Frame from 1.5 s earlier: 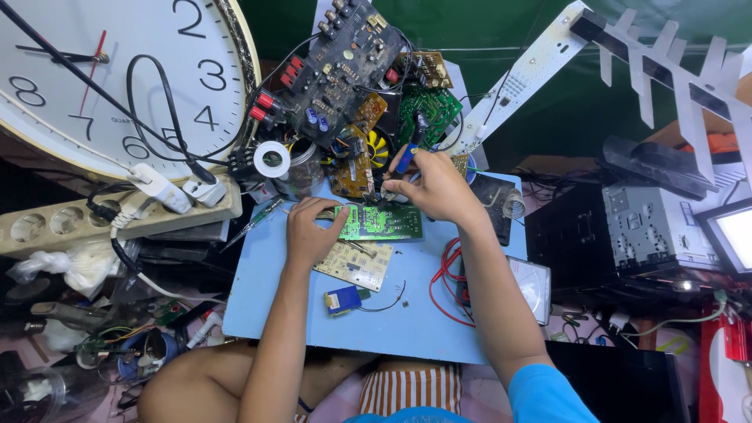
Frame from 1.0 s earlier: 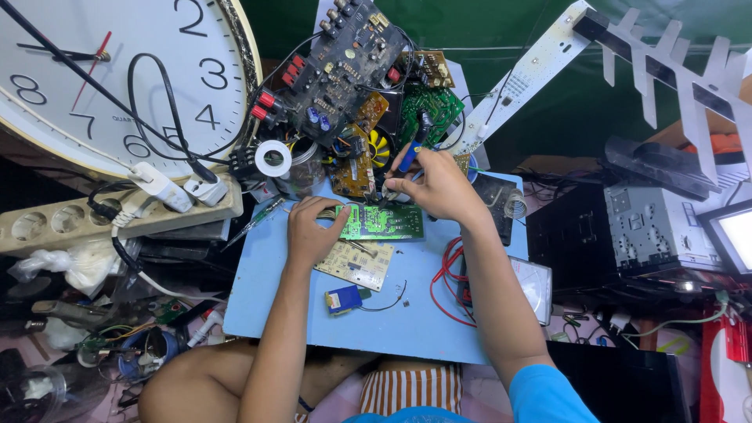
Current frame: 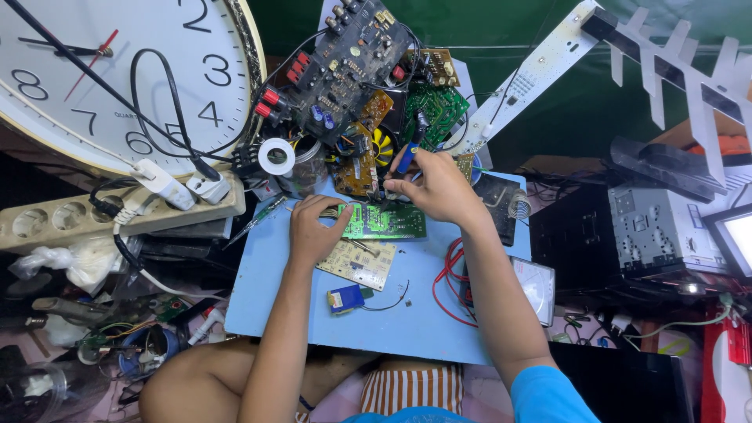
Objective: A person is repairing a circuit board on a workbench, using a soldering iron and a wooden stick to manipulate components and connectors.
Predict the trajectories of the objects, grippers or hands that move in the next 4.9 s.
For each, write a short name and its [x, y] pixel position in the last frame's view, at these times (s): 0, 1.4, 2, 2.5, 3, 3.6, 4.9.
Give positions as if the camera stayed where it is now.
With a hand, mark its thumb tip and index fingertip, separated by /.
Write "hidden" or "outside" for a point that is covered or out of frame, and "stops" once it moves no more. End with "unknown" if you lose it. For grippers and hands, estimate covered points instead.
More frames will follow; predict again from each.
blue soldering iron: [407, 159] [402, 162] [400, 164] [397, 162] [412, 155] [417, 155] [539, 201]
right hand: [387, 187]/[392, 174] [388, 188]/[393, 176] [384, 195]/[395, 181] [381, 193]/[395, 184] [388, 183]/[397, 174] [398, 183]/[404, 167] [523, 205]/[528, 194]

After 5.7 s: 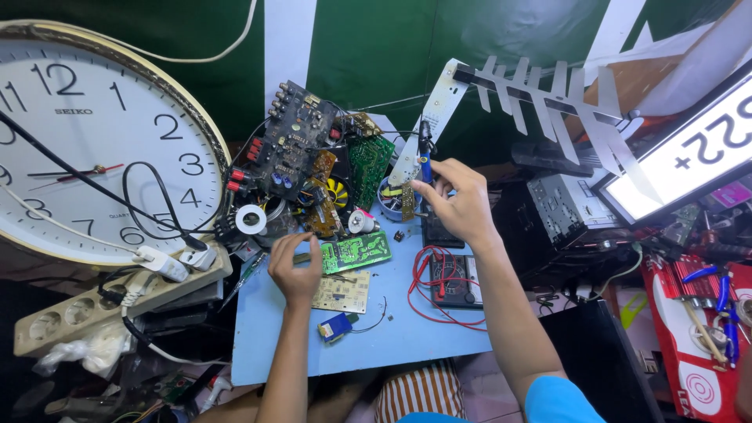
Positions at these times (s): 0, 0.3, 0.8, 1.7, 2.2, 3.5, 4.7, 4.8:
blue soldering iron: [425, 168] [397, 179] [393, 180] [399, 189] [400, 189] [383, 182] [474, 183] [467, 195]
left hand: [311, 239]/[314, 237] [396, 192]/[386, 183] [399, 177]/[389, 174] [407, 178]/[398, 173] [415, 181]/[407, 175] [384, 187]/[375, 178] [345, 228]/[348, 224] [368, 226]/[368, 218]
right hand: [414, 182]/[420, 164] [388, 199]/[390, 185] [388, 200]/[390, 187] [393, 201]/[395, 180] [397, 201]/[397, 178] [369, 205]/[369, 202] [460, 185]/[467, 178] [455, 195]/[461, 188]

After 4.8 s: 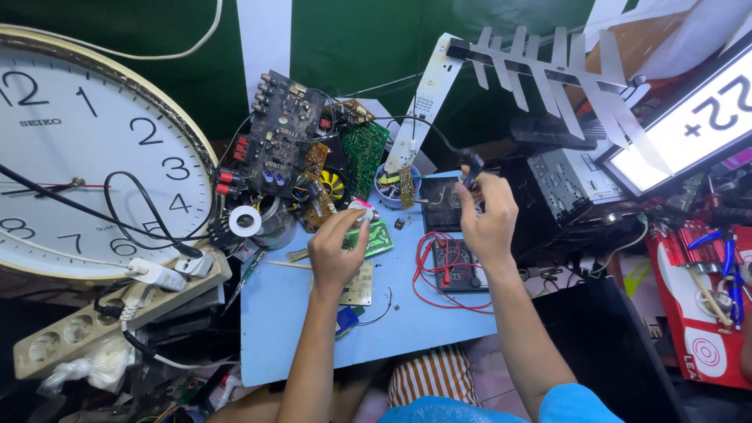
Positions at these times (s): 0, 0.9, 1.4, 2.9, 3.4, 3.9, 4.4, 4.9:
blue soldering iron: [468, 179] [454, 205] stops
black power plug with cord: [188, 250] [188, 250] [188, 250] [187, 246] [233, 218] [345, 218] [340, 229] [322, 230]
left hand: [367, 219]/[367, 211] [396, 224]/[396, 211] [354, 229]/[354, 219] [181, 267]/[164, 244] [188, 257]/[170, 251] [291, 156]/[295, 153] [287, 150]/[288, 148] [290, 156]/[291, 152]
right hand: [456, 182]/[462, 174] [450, 210]/[457, 193] [458, 230]/[467, 206] [187, 255]/[197, 248] [232, 223]/[233, 204] [354, 226]/[347, 216] [339, 243]/[337, 234] [344, 261]/[331, 241]

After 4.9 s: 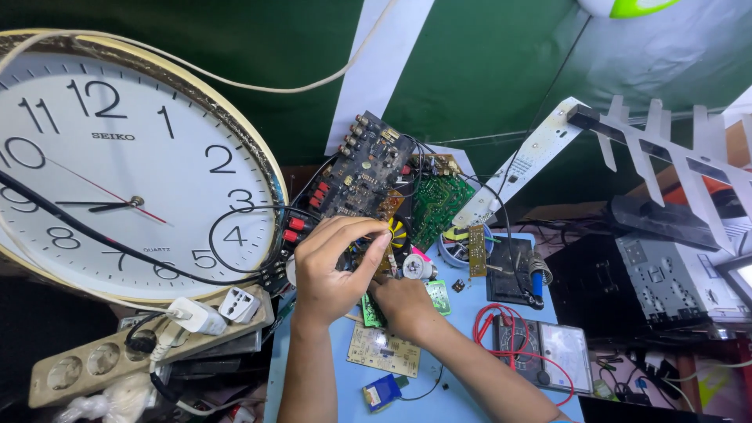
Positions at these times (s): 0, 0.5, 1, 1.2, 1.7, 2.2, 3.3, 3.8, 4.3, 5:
long green circuit board with ribbon connector: [405, 303] [406, 303] [405, 305] [424, 293] [448, 300] [444, 290] [414, 292] [407, 288] [407, 283] [420, 266]
left hand: [386, 233]/[389, 230] [378, 235]/[380, 227] [390, 246]/[393, 231] [391, 264]/[396, 242] [406, 256]/[396, 233] [419, 245]/[422, 231] [399, 254]/[405, 242] [402, 250]/[406, 238] [405, 248]/[411, 242] [411, 235]/[416, 228]
right hand: [395, 327]/[382, 298] [395, 315]/[388, 303] [407, 329]/[396, 285] [419, 320]/[414, 267] [416, 287]/[441, 243] [412, 266]/[449, 234] [499, 207]/[518, 189] [579, 218]/[595, 208] [463, 242]/[467, 232] [377, 355]/[381, 353]

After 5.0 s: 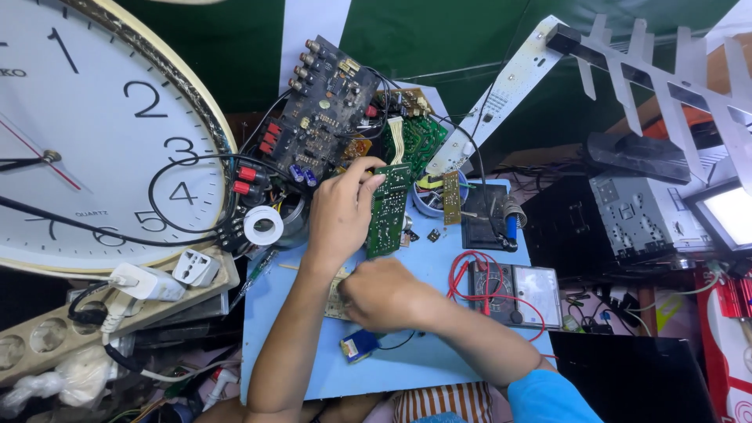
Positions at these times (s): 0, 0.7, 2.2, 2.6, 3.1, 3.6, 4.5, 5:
wooden-handled brush: [333, 273] [332, 276] [494, 146] [478, 132] [449, 132] [486, 138] [427, 156] [436, 147]
left hand: [377, 177]/[382, 169] [381, 173]/[390, 165] [369, 179]/[373, 166] [373, 169]/[377, 159] [365, 167]/[365, 153] [348, 164]/[350, 145] [363, 170]/[370, 155] [369, 192]/[381, 182]
right hand: [351, 305]/[356, 303] [341, 274]/[342, 280] [467, 161]/[462, 156] [446, 142]/[446, 137] [429, 152]/[423, 147] [434, 144]/[439, 144] [399, 181]/[396, 171] [399, 163]/[400, 142]

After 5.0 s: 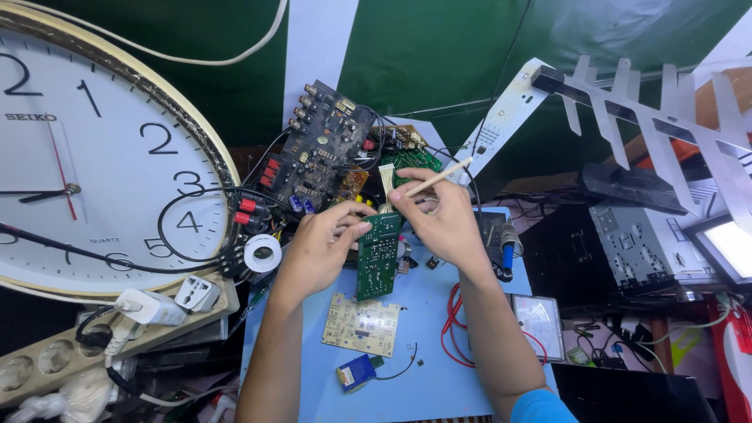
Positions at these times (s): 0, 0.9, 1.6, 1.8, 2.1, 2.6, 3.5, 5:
long green circuit board with ribbon connector: [378, 255] [378, 256] [371, 268] [371, 259] [364, 262] stops
wooden-handled brush: [425, 184] [418, 191] [418, 191] [414, 191] [412, 192] [461, 193] [443, 194] [433, 198]
left hand: [364, 224]/[376, 214] [369, 220]/[366, 199] [368, 217]/[370, 201] [371, 228]/[367, 199] stops
right hand: [394, 196]/[396, 176] [380, 210]/[377, 200] [381, 215]/[378, 212] [378, 214]/[377, 210] [372, 213]/[370, 208] [420, 192]/[418, 175] [410, 187]/[407, 179] [397, 190]/[391, 193]

